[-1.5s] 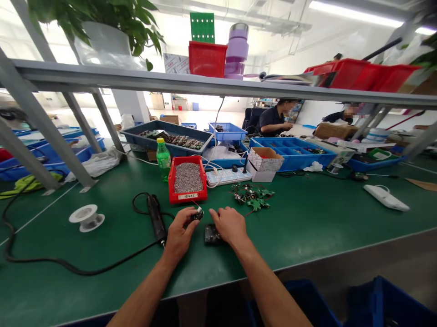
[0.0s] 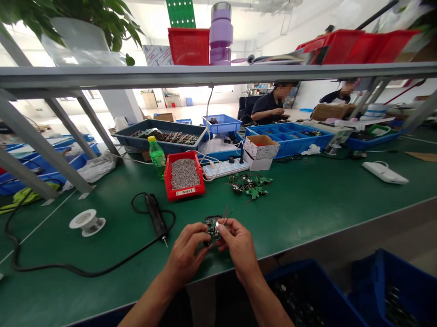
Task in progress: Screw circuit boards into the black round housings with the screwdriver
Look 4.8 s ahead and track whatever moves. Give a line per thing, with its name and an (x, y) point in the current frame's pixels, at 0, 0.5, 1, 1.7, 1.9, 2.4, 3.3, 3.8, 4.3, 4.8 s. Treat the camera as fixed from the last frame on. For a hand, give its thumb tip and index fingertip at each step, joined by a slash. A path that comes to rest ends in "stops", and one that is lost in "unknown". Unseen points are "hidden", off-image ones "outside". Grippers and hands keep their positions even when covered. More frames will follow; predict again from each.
small green circuit board with wires: (213, 231) (205, 239) (194, 227) (217, 231) (218, 232) (219, 231) (221, 232) (219, 234) (216, 235) (215, 233)
black round housing: (212, 223) (212, 223) (215, 229) (220, 230) (221, 231) (221, 230) (222, 231) (219, 234) (216, 234) (215, 233)
left hand: (205, 242)/(209, 238) (196, 252)/(201, 251) (188, 238)/(191, 234) (211, 239)/(215, 234) (211, 240)/(215, 235) (214, 236)/(215, 232) (217, 235)/(217, 234) (209, 242)/(213, 235) (201, 243)/(205, 237) (202, 240)/(206, 234)
right hand: (218, 224)/(217, 224) (228, 221)/(225, 223) (220, 238)/(209, 215) (218, 240)/(226, 218) (218, 240)/(226, 217) (221, 241)/(226, 217) (220, 242)/(225, 220) (218, 246)/(219, 221) (214, 246)/(210, 227) (212, 244)/(210, 225)

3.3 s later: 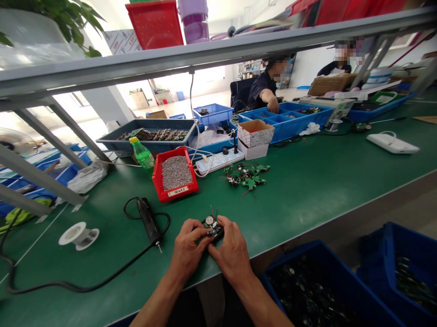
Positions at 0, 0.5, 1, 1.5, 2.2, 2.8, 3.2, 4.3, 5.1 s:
left hand: (210, 235)/(211, 233) (201, 245)/(206, 236) (195, 245)/(198, 239) (195, 242)/(198, 236) (194, 241)/(197, 237) (189, 211)/(189, 204) (185, 176)/(183, 175) (188, 173)/(186, 175) (199, 213)/(198, 212)
right hand: (215, 241)/(218, 218) (212, 247)/(211, 220) (208, 246)/(202, 228) (207, 244)/(203, 224) (208, 242)/(203, 226) (209, 246)/(205, 223) (211, 243)/(206, 221) stops

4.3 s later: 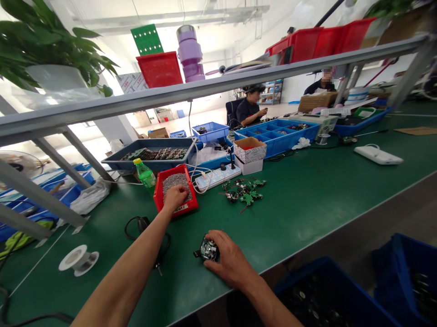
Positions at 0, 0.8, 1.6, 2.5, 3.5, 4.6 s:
left hand: (188, 191)/(185, 192) (198, 232)/(197, 230) (205, 246)/(203, 247) (185, 191)/(186, 191) (205, 240)/(203, 241) (194, 204)/(191, 205)

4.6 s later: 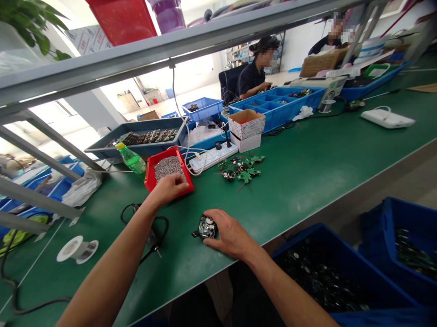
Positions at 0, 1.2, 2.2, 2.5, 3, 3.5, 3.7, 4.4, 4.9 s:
left hand: (188, 187)/(185, 189) (175, 173)/(174, 177) (175, 178)/(176, 177) (174, 176)/(173, 176) (201, 223)/(201, 222) (204, 228)/(204, 229) (204, 229)/(205, 226) (177, 178)/(177, 178) (174, 176)/(174, 176)

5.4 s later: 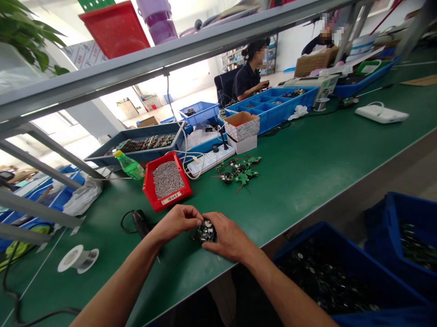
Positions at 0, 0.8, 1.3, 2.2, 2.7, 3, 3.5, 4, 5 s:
black electric screwdriver: (143, 227) (143, 227) (143, 227) (134, 210) (166, 194) (167, 195) (165, 200) (161, 200) (171, 201)
left hand: (200, 222)/(201, 222) (204, 229)/(202, 229) (192, 232)/(204, 229) (148, 208)/(148, 204) (159, 207)/(184, 194) (157, 206)/(184, 196) (162, 216)/(187, 201) (154, 214)/(182, 199) (171, 217)/(191, 203)
right hand: (206, 246)/(202, 220) (207, 246)/(202, 222) (206, 246)/(202, 219) (210, 238)/(204, 214) stops

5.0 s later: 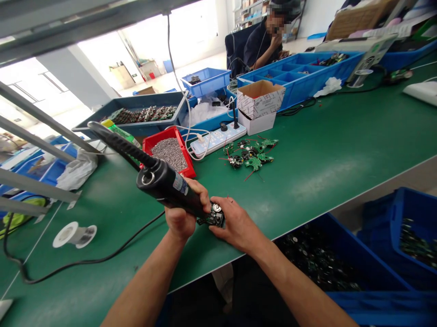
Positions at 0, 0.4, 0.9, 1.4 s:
black electric screwdriver: (172, 189) (165, 186) (179, 189) (189, 186)
left hand: (173, 213)/(198, 192) (157, 209)/(195, 188) (176, 213)/(204, 190) (183, 212)/(209, 189)

